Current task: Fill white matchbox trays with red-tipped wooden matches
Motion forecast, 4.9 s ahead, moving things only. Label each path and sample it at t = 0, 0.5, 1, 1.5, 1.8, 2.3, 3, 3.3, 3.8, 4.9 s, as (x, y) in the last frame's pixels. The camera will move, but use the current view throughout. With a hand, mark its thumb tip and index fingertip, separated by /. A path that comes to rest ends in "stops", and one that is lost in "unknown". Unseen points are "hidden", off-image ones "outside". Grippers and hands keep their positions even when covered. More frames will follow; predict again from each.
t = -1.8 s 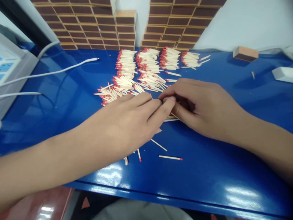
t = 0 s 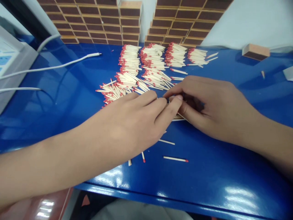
left hand: (158, 126)/(180, 103) (159, 125)/(179, 102) (160, 126)/(176, 101) (163, 128)/(175, 102) (163, 129)/(174, 102) (163, 128)/(175, 102) (160, 128)/(180, 103) (158, 133)/(182, 113) (163, 129)/(179, 111) (163, 126)/(178, 109)
right hand: (178, 103)/(166, 103) (179, 103)/(167, 102) (179, 102)/(167, 102) (178, 103)/(167, 103) (178, 102)/(167, 103) (178, 102)/(167, 102) (180, 101)/(169, 99) (179, 99)/(169, 97) (178, 101)/(169, 99) (177, 102)/(166, 97)

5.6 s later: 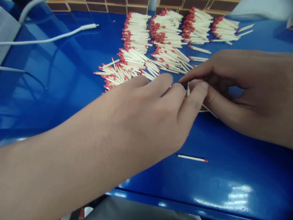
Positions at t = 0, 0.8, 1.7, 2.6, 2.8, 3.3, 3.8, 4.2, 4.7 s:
white matchbox tray full of matches: (199, 106) (196, 107) (196, 100) (199, 44) (199, 43) (198, 75) (196, 84) (194, 85) (192, 82)
left hand: (183, 122)/(203, 97) (191, 114)/(184, 101) (183, 109)/(203, 81) (176, 69)/(200, 6) (176, 70)/(200, 9) (180, 92)/(199, 77) (181, 95)/(199, 72) (177, 96)/(188, 69) (174, 92)/(198, 46)
right hand: (199, 88)/(182, 83) (200, 90)/(184, 86) (208, 78)/(189, 82) (203, 78)/(215, 80) (206, 76)/(212, 83) (217, 69)/(207, 57) (205, 76)/(190, 60) (202, 79)/(195, 82) (211, 79)/(201, 78)

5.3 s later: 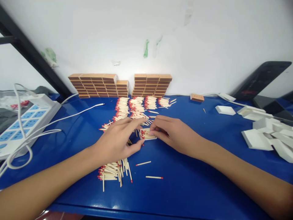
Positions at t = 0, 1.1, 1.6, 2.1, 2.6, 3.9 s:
white matchbox tray full of matches: (148, 134) (148, 135) (149, 133) (148, 134) (145, 128) (141, 118)
red-tipped match: hidden hidden (143, 142) (143, 142) (143, 142) (146, 135)
left hand: (142, 138)/(147, 119) (142, 140)/(148, 119) (141, 139)/(147, 118) (142, 139)/(148, 117) (141, 135)/(143, 114) (136, 125)/(135, 108)
right hand: (152, 132)/(153, 133) (152, 132)/(155, 133) (153, 131)/(154, 133) (152, 132)/(155, 133) (150, 139)/(151, 138) (152, 131)/(153, 134)

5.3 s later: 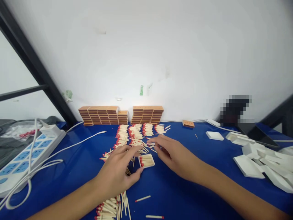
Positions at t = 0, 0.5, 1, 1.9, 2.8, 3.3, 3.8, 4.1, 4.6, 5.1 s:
white matchbox tray full of matches: (146, 161) (146, 161) (146, 161) (141, 146) (140, 145) (140, 161) hidden hidden hidden hidden
brown matchbox sleeve: (188, 124) (188, 124) (186, 120) (161, 139) (154, 142) (146, 158) (142, 148) (125, 111) stops
left hand: (140, 167)/(144, 147) (137, 164)/(141, 144) (138, 167)/(144, 148) (136, 152)/(135, 137) (136, 153)/(136, 137) (144, 171)/(143, 142) (135, 152)/(137, 133) (120, 113)/(124, 102) (123, 123)/(126, 120) (133, 139)/(135, 136)
right hand: (156, 147)/(148, 144) (148, 157)/(147, 158) (179, 122)/(179, 118) (166, 144)/(163, 132) (158, 150)/(154, 138) (149, 167)/(144, 150) (151, 157)/(147, 139) (160, 142)/(155, 135) (179, 124)/(179, 128) (209, 133)/(214, 129)

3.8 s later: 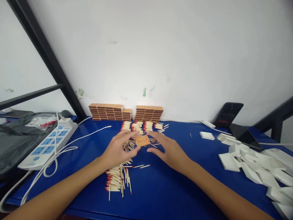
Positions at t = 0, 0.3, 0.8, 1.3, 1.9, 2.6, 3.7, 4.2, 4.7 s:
brown matchbox sleeve: (142, 141) (129, 110) stops
white matchbox tray: (207, 136) (207, 136) (207, 136) (206, 134) (153, 151) (145, 155) (148, 152) (149, 150) (150, 151)
red-tipped match: hidden hidden hidden hidden hidden (155, 149) (161, 144) (164, 149) (156, 143)
left hand: (136, 144)/(139, 130) (125, 112)/(129, 102) (128, 120)/(130, 118) (135, 134)/(137, 132) (149, 158)/(148, 145) (146, 159)/(142, 152) (146, 156)/(144, 150) (147, 155)/(145, 148) (149, 157)/(146, 150)
right hand: (149, 149)/(146, 135) (157, 138)/(154, 132) (175, 124)/(175, 127) (202, 133)/(207, 129) (157, 155)/(159, 149) (159, 147)/(162, 150) (163, 144)/(165, 146) (165, 150)/(169, 151) (158, 146)/(160, 148)

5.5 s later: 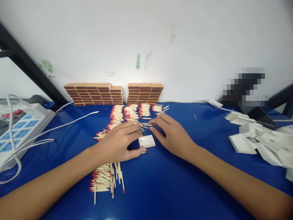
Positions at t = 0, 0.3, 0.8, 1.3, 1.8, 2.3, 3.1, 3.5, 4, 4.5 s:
white matchbox tray: (147, 142) (147, 142) (147, 143) (147, 142) (147, 142) (147, 142) (145, 136) (144, 132) stops
red-tipped match: (146, 141) (147, 141) (147, 141) (147, 141) (147, 140) (147, 140) (145, 137) (144, 135) (143, 133) (144, 132)
red-tipped match: hidden hidden hidden hidden hidden (150, 130) (154, 130) (155, 124) (156, 128) (151, 122)
left hand: (146, 150)/(143, 139) (146, 149)/(144, 139) (146, 149)/(145, 139) (146, 150)/(146, 139) (146, 149)/(145, 139) (146, 148)/(145, 137) (144, 142)/(143, 132) (143, 138)/(143, 128) stops
right hand: (152, 128)/(149, 125) (152, 127)/(150, 125) (150, 132)/(144, 125) (151, 133)/(146, 128) (151, 133)/(147, 130) (152, 129)/(154, 131) (155, 129)/(158, 132) (158, 124)/(160, 126) (158, 124)/(159, 128) (156, 123)/(154, 125)

